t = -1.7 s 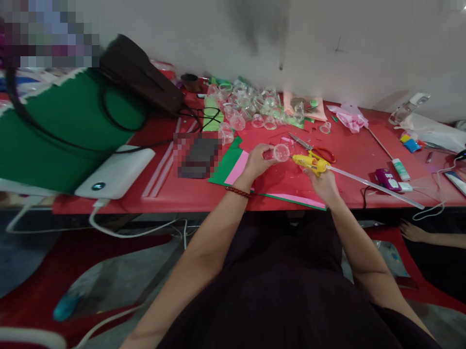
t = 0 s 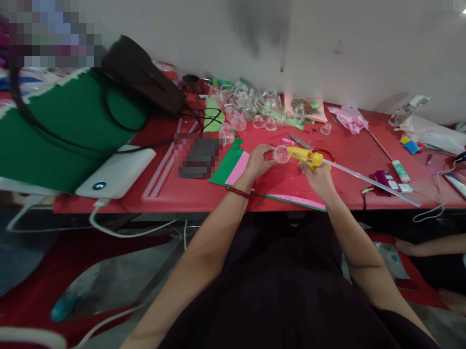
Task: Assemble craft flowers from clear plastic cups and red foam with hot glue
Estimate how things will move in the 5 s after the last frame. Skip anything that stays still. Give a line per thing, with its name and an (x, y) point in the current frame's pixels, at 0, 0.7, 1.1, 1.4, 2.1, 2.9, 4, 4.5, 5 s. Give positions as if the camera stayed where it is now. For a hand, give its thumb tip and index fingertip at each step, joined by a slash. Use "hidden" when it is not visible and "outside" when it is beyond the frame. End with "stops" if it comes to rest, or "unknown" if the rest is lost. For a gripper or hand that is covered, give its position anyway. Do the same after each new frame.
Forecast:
yellow hot glue gun: (307, 157) (303, 151) (324, 148) (346, 148) (340, 149) stops
clear plastic cup assembly: (281, 154) (282, 154) (282, 154) (269, 142) (254, 134) (268, 141) (277, 164) hidden hidden
red foam circle: hidden hidden hidden hidden hidden (306, 137) (282, 151) hidden hidden
left hand: (278, 162)/(276, 152) (278, 161)/(276, 152) (276, 161)/(275, 150) (269, 151)/(263, 142) (261, 140)/(255, 134) (274, 149)/(266, 140) (283, 167)/(277, 159) (279, 164)/(274, 162) (283, 165)/(272, 164)
right hand: (297, 158)/(298, 165) (293, 153)/(296, 156) (310, 151)/(317, 160) (340, 160)/(346, 157) (317, 148)/(316, 144) (301, 133)/(302, 137) (285, 139)/(285, 141) (269, 166)/(266, 145) (266, 170)/(265, 145)

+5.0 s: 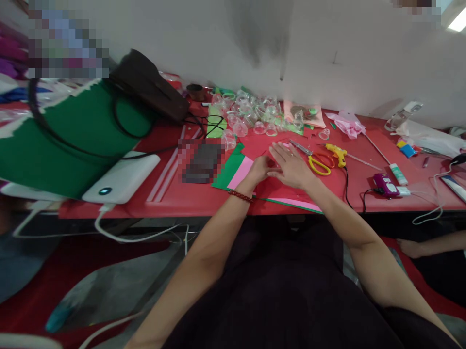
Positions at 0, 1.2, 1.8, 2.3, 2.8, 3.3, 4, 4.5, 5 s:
red foam circle: hidden (287, 152) (288, 154) (285, 153) (280, 166) (283, 178) (286, 173) (283, 170) (285, 173)
left hand: (283, 169)/(272, 168) (287, 164)/(282, 159) (289, 185)/(287, 145) (286, 169)/(283, 147) (284, 162)/(281, 153) (281, 163)/(282, 158) (288, 173)/(286, 167) (285, 165)/(282, 161) (284, 172)/(286, 161)
right hand: (267, 174)/(266, 150) (275, 182)/(291, 142) (279, 182)/(290, 148) (284, 174)/(295, 143) (290, 161)/(296, 168) (289, 167)/(294, 171) (293, 163)/(294, 164) (291, 165)/(300, 172) (292, 164)/(301, 172)

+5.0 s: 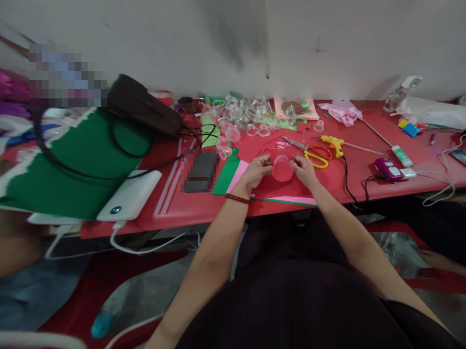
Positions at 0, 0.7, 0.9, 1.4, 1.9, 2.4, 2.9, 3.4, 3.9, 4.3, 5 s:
left hand: (280, 170)/(281, 159) (276, 160)/(274, 153) (276, 162)/(275, 153) (280, 165)/(277, 158) (282, 169)/(279, 162) (280, 166)/(277, 160) (284, 174)/(283, 165) (282, 165)/(281, 161) stops

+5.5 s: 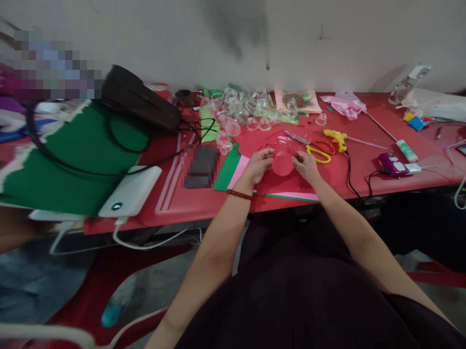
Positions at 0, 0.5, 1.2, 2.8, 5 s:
clear plastic cup assembly: (282, 159) (283, 160) (283, 157) (273, 146) (259, 136)
red foam circle: (282, 165) (283, 164) (283, 162) (264, 140) (249, 135)
scissors with yellow and red handles: (307, 142) (307, 142) (307, 142) (307, 142) (292, 153)
left hand: (282, 162)/(277, 157) (284, 164)/(278, 159) (282, 162)/(278, 155) (272, 158)/(264, 153) (262, 144)/(252, 148)
right hand: (288, 157)/(297, 163) (289, 155)/(293, 162) (290, 159)/(294, 162) (292, 149)/(295, 148) (285, 164)/(290, 155)

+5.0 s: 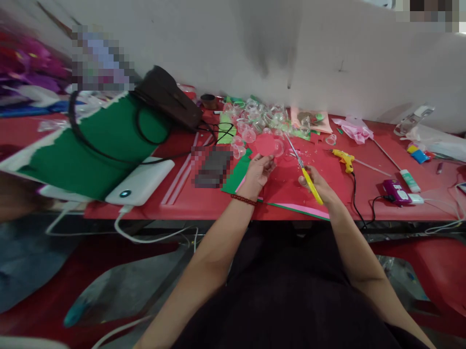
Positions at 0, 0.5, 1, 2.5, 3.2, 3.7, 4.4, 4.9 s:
clear plastic cup assembly: (274, 147) (278, 150) (275, 157) (273, 155) (271, 157) (266, 157) (280, 164) (292, 166)
red foam circle: (265, 145) (269, 144) (269, 152) (265, 149) (261, 153) (254, 157) (268, 163) (284, 161)
scissors with yellow and red handles: (302, 168) (300, 181) (299, 183) (299, 186) (298, 187) (300, 184) (315, 168) (319, 168)
left hand: (275, 155)/(265, 157) (278, 159)/(266, 159) (278, 168)/(266, 163) (272, 166)/(264, 162) (267, 163)/(259, 155) (266, 161)/(258, 161) (283, 167)/(274, 163) (288, 171)/(278, 158)
right hand: (295, 178)/(299, 169) (295, 186)/(294, 180) (294, 189)/(291, 180) (291, 192)/(289, 187) (290, 198)/(291, 189) (298, 204)/(297, 188) (311, 171)/(312, 164) (300, 164)/(301, 171)

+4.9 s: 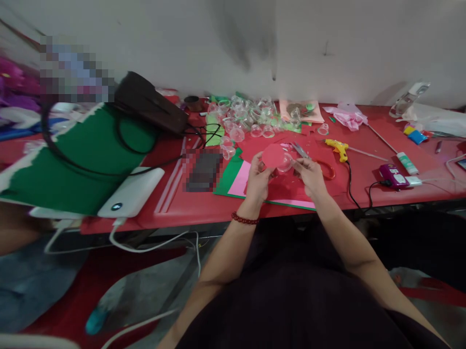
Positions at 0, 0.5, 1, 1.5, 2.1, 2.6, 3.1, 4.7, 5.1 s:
yellow hot glue gun: (339, 147) (339, 147) (339, 147) (339, 147) (339, 147) (339, 147) (339, 147) (329, 123) (330, 130)
clear plastic cup assembly: (282, 161) (276, 159) (275, 156) (281, 154) (285, 152) (285, 155) (285, 157) (282, 154) (280, 154)
red foam circle: (274, 157) (265, 155) (265, 151) (277, 151) (285, 151) (285, 149) (285, 153) (283, 150) (281, 150)
left hand: (278, 166)/(268, 154) (282, 159)/(278, 156) (279, 154)/(281, 155) (278, 149)/(275, 156) (284, 157)/(277, 156) (284, 160)/(278, 149) (281, 161)/(274, 149) (278, 157)/(272, 148) (276, 156)/(271, 147)
right hand: (289, 158)/(292, 165) (288, 163)/(290, 166) (283, 163)/(288, 167) (279, 161)/(284, 163) (279, 163)/(280, 165) (293, 160)/(294, 158) (291, 167)/(283, 160) (328, 127)/(322, 136) (315, 135)/(316, 140)

